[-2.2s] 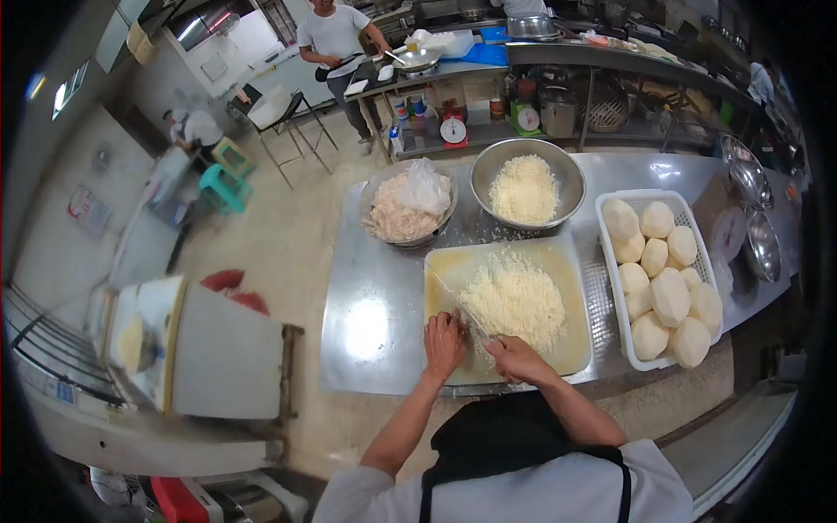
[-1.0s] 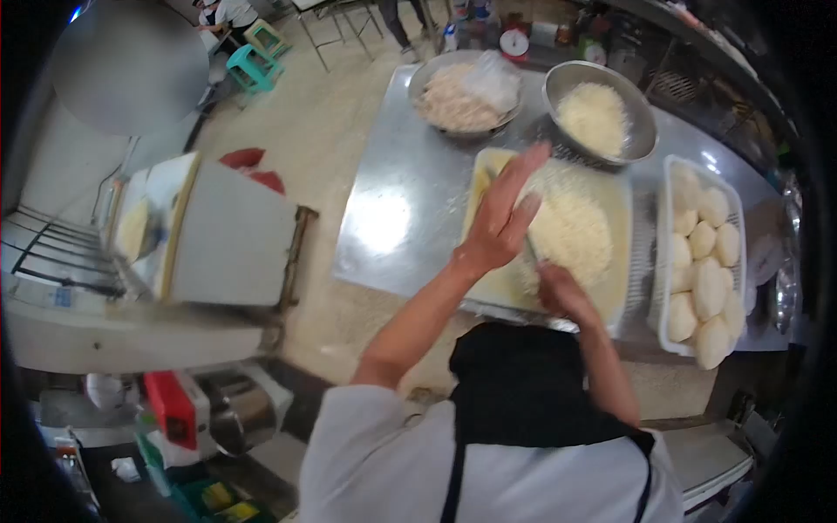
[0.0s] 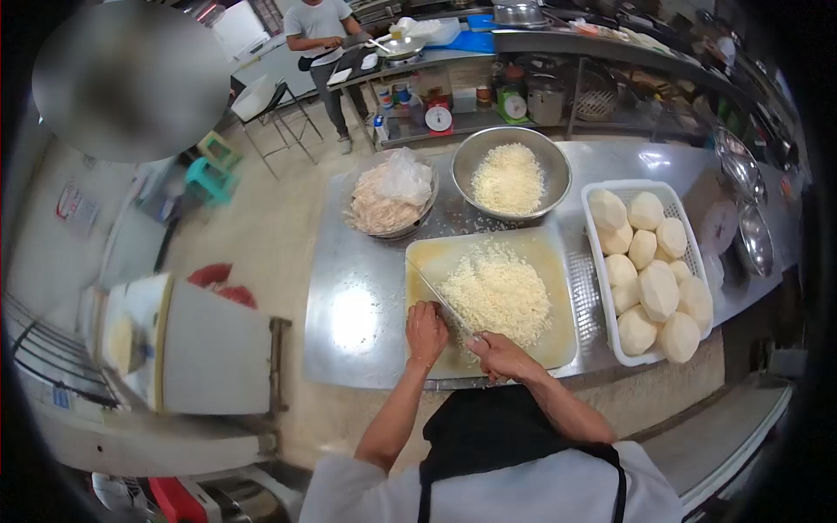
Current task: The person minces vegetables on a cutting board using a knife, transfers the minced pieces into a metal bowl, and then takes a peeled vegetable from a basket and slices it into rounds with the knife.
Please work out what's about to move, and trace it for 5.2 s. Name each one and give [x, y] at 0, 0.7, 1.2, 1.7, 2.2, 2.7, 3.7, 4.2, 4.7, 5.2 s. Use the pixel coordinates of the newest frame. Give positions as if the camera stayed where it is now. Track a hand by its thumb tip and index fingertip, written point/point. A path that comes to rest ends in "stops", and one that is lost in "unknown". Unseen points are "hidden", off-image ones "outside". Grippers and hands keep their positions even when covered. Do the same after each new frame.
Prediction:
left hand: [437, 317]/[437, 308] [391, 304]/[388, 288] [436, 317]/[434, 305] [437, 320]/[437, 312] [441, 322]/[438, 304] [441, 318]/[440, 309] [435, 322]/[434, 311] [439, 315]/[439, 301] [436, 314]/[434, 309] [439, 321]/[438, 311]
right hand: [468, 340]/[473, 352] [459, 336]/[464, 325] [464, 342]/[469, 335] [463, 345]/[471, 358] [468, 340]/[474, 351] [463, 339]/[472, 356] [459, 335]/[470, 354] [470, 336]/[476, 355] [466, 336]/[474, 355] [464, 342]/[469, 355]

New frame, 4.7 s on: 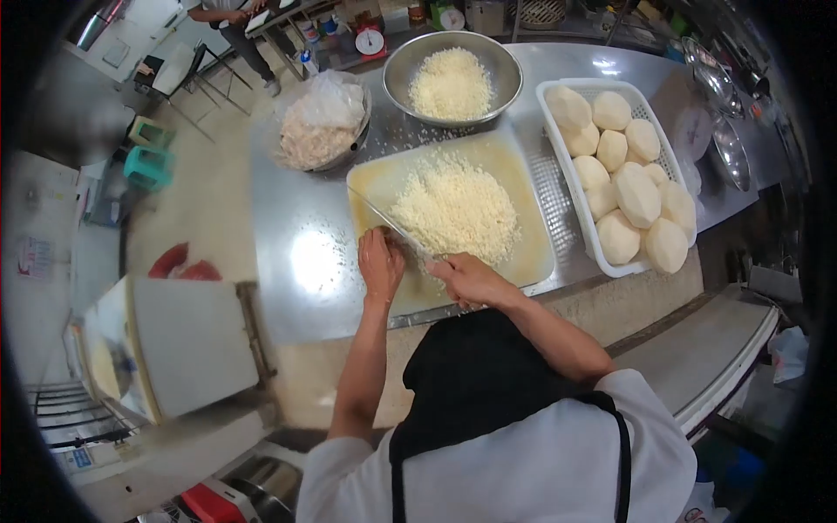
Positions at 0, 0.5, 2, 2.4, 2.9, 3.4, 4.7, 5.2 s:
steel cleaver with wooden handle: [398, 229] [395, 235] [404, 238] [404, 243] [397, 239] [392, 240] stops
left hand: [390, 243]/[387, 237] [395, 250]/[392, 239] [391, 250]/[390, 242] [391, 254]/[387, 245] [392, 257]/[389, 247] [392, 261]/[389, 249] [391, 258]/[388, 249] [373, 265]/[371, 252]
right hand: [427, 263]/[442, 283] [426, 271]/[436, 283] [436, 275]/[446, 295] [435, 282]/[436, 271] [432, 281]/[436, 283] [433, 286]/[435, 275] [428, 284]/[431, 273] [426, 285]/[427, 276]

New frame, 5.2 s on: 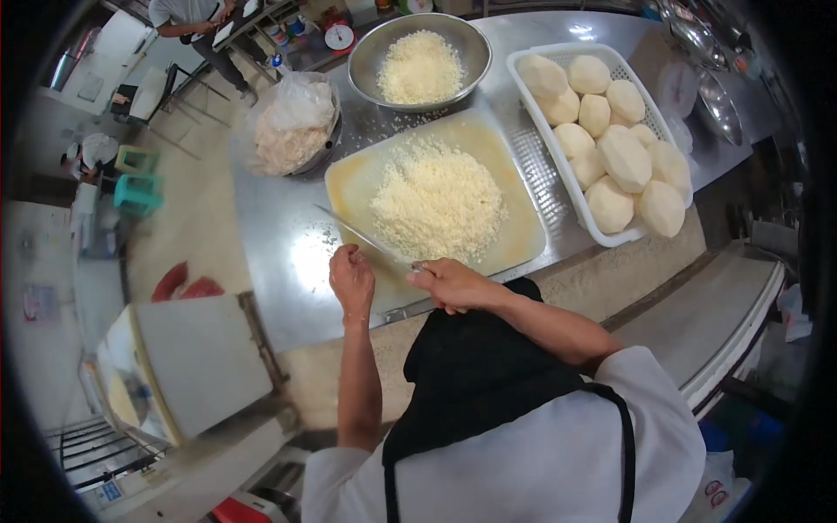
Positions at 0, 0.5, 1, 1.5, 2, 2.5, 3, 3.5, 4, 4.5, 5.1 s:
steel cleaver with wooden handle: [370, 241] [407, 208] [479, 190] [455, 185] [446, 196] [427, 220] [482, 238] [482, 207] [516, 222] [495, 231] [503, 192]
pile of minced pale vegetable: [438, 203] [438, 203] [438, 203] [466, 187] [467, 195] [457, 197] [426, 217] [429, 214] [435, 203] [429, 204] [453, 163]
left hand: [359, 261]/[356, 249] [361, 202]/[360, 193] [401, 167]/[400, 166] [468, 206]/[445, 171] [468, 220]/[440, 186] [396, 262]/[442, 239] [353, 211]/[350, 193] [471, 272]/[447, 226] [490, 250]/[470, 205] [494, 226]/[468, 194] [499, 170]/[470, 133]
right hand: [412, 277]/[415, 266] [449, 269]/[442, 259] [507, 262]/[501, 248] [501, 235]/[502, 266] [499, 251]/[497, 280] [484, 258]/[463, 285] [520, 305]/[531, 316] [495, 267]/[508, 252] [530, 271]/[526, 285] [493, 288]/[489, 297] [509, 242]/[501, 261]

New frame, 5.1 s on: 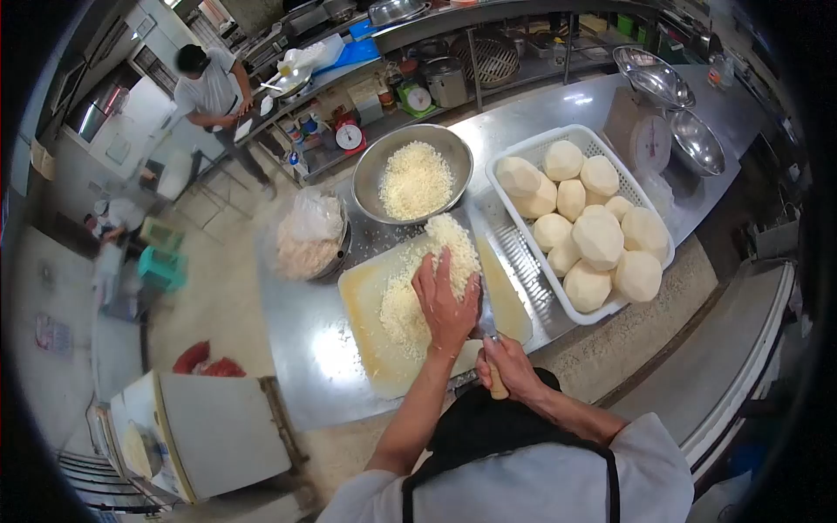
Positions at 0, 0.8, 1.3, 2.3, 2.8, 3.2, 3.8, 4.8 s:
steel cleaver with wooden handle: [479, 295] [508, 290] [459, 278] [458, 324] [468, 285] [462, 216] [464, 271] [479, 300]
pile of minced pale vegetable: [434, 277] [432, 300] [423, 317] [420, 310] [431, 290] [438, 296] [419, 304] [403, 328]
left hand: [473, 278]/[446, 251] [412, 265]/[409, 251] [387, 315]/[377, 299] [459, 319]/[432, 297] [468, 284]/[440, 258] [431, 165]/[410, 149] [413, 296]/[410, 279] [446, 346]/[415, 309]
right hand: [485, 338]/[481, 353] [534, 340]/[535, 319] [485, 328]/[490, 309] [463, 374]/[464, 373] [476, 348]/[477, 352] [473, 254]/[473, 262] [504, 317]/[502, 300] [505, 338]/[506, 343]

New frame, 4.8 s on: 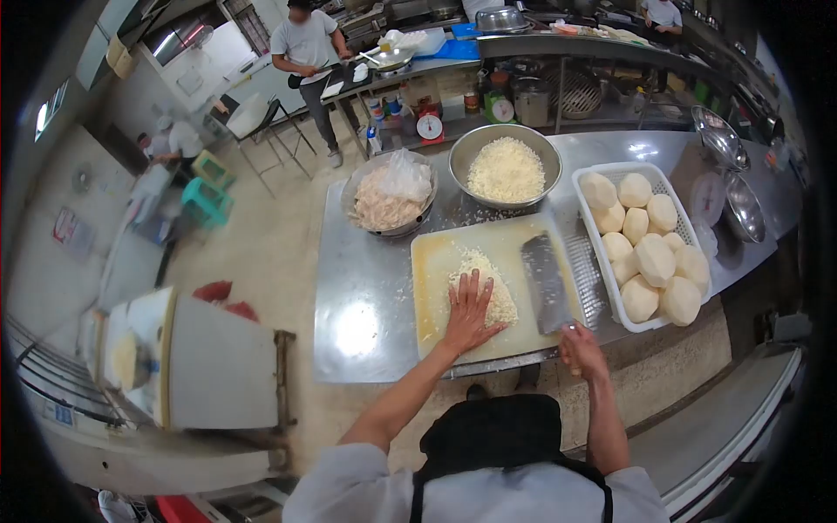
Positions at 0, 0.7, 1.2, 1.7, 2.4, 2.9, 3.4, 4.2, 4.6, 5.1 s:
steel cleaver with wooden handle: [549, 286] [533, 288] [555, 228] [521, 254] [550, 299] [495, 289] [552, 264] [527, 277] [489, 306] [479, 308]
pile of minced pale vegetable: [481, 290] [503, 268] [513, 163] [478, 284] [474, 309] [472, 281] [505, 171] stops
left hand: [505, 326]/[489, 280] [530, 278]/[509, 254] [515, 165]/[502, 148] [477, 287]/[473, 266] [470, 318]/[447, 287] [497, 278]/[472, 259] [483, 178]/[469, 166] [452, 331]/[422, 307] [455, 345]/[423, 314] [481, 282]/[454, 261]
right hand: [564, 327]/[562, 333] [533, 342]/[530, 348] [560, 286]/[559, 289] [548, 302]/[551, 284] [562, 340]/[561, 349] [501, 337]/[496, 339] [559, 331]/[562, 317] [555, 332]/[557, 311] [509, 355]/[513, 337] [491, 357]/[492, 356]

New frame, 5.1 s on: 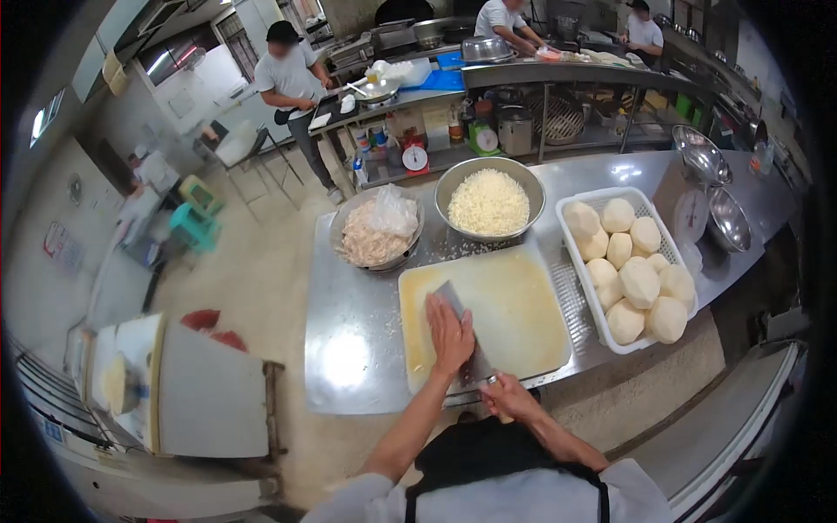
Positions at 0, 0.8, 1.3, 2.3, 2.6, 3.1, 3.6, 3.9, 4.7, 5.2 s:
steel cleaver with wooden handle: [467, 340] [512, 310] [542, 292] [516, 309] [507, 298] [501, 290] [508, 296] [502, 290] [521, 249] [511, 319]
peeled round pale vegetable: [645, 234] [645, 234] [645, 234] [645, 234] [645, 234] [646, 234] [646, 236] [589, 261] [449, 333] [448, 332]
left hand: [468, 314]/[441, 295] [609, 310]/[605, 286] [515, 277]/[514, 285] [517, 261]/[512, 264] [626, 260]/[622, 255] [641, 250]/[658, 226] [651, 231]/[638, 218] [583, 249]/[574, 232] [440, 319]/[432, 313] [436, 319]/[431, 315]
right hand: [480, 387]/[481, 385] [520, 358]/[527, 330] [577, 307]/[574, 311] [540, 347]/[544, 342] [536, 355]/[539, 340] [537, 349]/[537, 328] [535, 337]/[536, 322] [541, 343]/[542, 328] [544, 286]/[534, 297] [539, 360]/[540, 366]

